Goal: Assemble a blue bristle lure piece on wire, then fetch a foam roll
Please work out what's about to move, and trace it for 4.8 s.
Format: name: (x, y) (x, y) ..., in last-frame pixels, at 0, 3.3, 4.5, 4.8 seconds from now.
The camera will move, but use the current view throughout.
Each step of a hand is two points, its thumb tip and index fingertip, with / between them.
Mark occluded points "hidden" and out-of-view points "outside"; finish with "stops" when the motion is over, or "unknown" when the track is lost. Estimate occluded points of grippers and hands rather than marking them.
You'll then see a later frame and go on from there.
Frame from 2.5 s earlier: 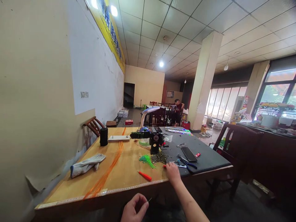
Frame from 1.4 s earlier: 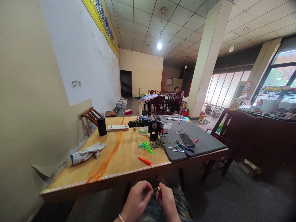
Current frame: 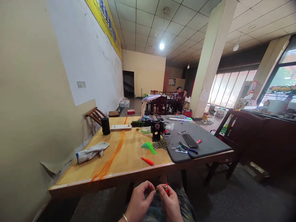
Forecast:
red lighter: (166, 188) (168, 153) (166, 173) (166, 174)
thin green wire: (157, 190) (154, 163) (163, 171) (163, 171)
left hand: (155, 191)/(154, 195) (154, 162)/(153, 169) (160, 171)/(160, 174) (160, 171)/(160, 174)
right hand: (160, 186)/(159, 190) (168, 154)/(168, 154) (166, 164)/(165, 180) (167, 163)/(165, 180)

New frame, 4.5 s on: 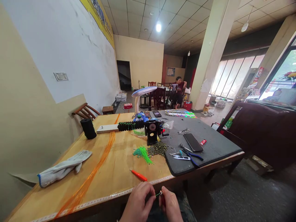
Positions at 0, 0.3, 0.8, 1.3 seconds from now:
red lighter: (162, 197) (162, 198) (171, 180) (163, 162)
thin green wire: (157, 195) (157, 195) (158, 194) (154, 189)
right hand: (162, 184)/(160, 205) (163, 184)/(161, 205) (174, 175)/(167, 183) (164, 164)/(163, 159)

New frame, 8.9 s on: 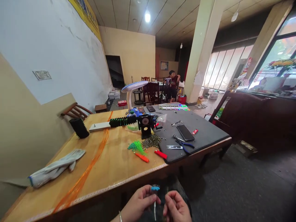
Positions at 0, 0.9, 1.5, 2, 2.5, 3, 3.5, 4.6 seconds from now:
thin green wire: (167, 192) (163, 219) outside outside outside outside outside outside
blue bristle lure piece: (155, 188) outside (142, 221) (142, 221) outside outside outside (130, 220)
left hand: (159, 196)/(157, 197) outside outside outside outside outside outside outside
right hand: (166, 196)/(164, 202) outside outside outside outside outside outside outside

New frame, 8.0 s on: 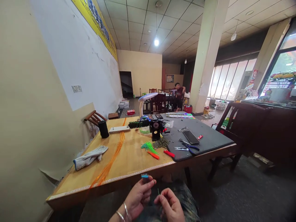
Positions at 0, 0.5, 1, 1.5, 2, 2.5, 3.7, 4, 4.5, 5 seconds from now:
thin green wire: (158, 192) (158, 194) (159, 194) (160, 193) (161, 193) (160, 195) (161, 190) (161, 191) (166, 187) (167, 189)
blue bristle lure piece: (145, 176) (147, 183) (148, 183) (149, 185) (149, 186) (150, 189) (152, 185) (153, 186) (154, 191) (157, 193)
left hand: (154, 181)/(151, 179) (158, 188)/(154, 186) (158, 187)/(155, 185) (160, 191)/(158, 186) (161, 194)/(158, 188) (161, 194)/(159, 194) (161, 189)/(159, 191) (161, 190)/(159, 192) (163, 196)/(162, 197) (167, 200)/(164, 203)
right hand: (161, 194)/(160, 200) (160, 195)/(160, 201) (160, 194)/(161, 200) (162, 192)/(161, 199) (162, 191)/(162, 199) (163, 191)/(161, 198) (162, 193)/(159, 195) (161, 194)/(159, 194) (168, 189)/(168, 194) (169, 191)/(169, 195)

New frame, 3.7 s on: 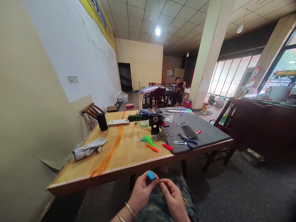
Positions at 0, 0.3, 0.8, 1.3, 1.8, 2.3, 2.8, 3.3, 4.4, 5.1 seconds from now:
thin green wire: (159, 181) (159, 182) (164, 177) (165, 180) (162, 189) (162, 189) (162, 189) (162, 189) (160, 190) (159, 183)
blue bristle lure piece: (151, 176) (152, 177) (152, 181) (155, 183) (153, 182) (154, 183) (154, 184) (154, 184) (153, 186) (146, 179)
left hand: (160, 180)/(158, 181) (160, 180)/(158, 182) (162, 185)/(160, 187) (165, 189)/(162, 192) (163, 187)/(160, 189) (163, 189)/(160, 190) (163, 189)/(160, 191) (162, 189)/(159, 190) (162, 190)/(158, 193) (154, 180)/(153, 180)
right hand: (161, 183)/(157, 185) (159, 184)/(157, 183) (166, 180)/(166, 184) (168, 181)/(167, 185) (163, 189)/(165, 196) (162, 190)/(165, 196) (162, 190)/(165, 196) (163, 191)/(165, 196) (161, 190)/(160, 194) (165, 187)/(166, 191)

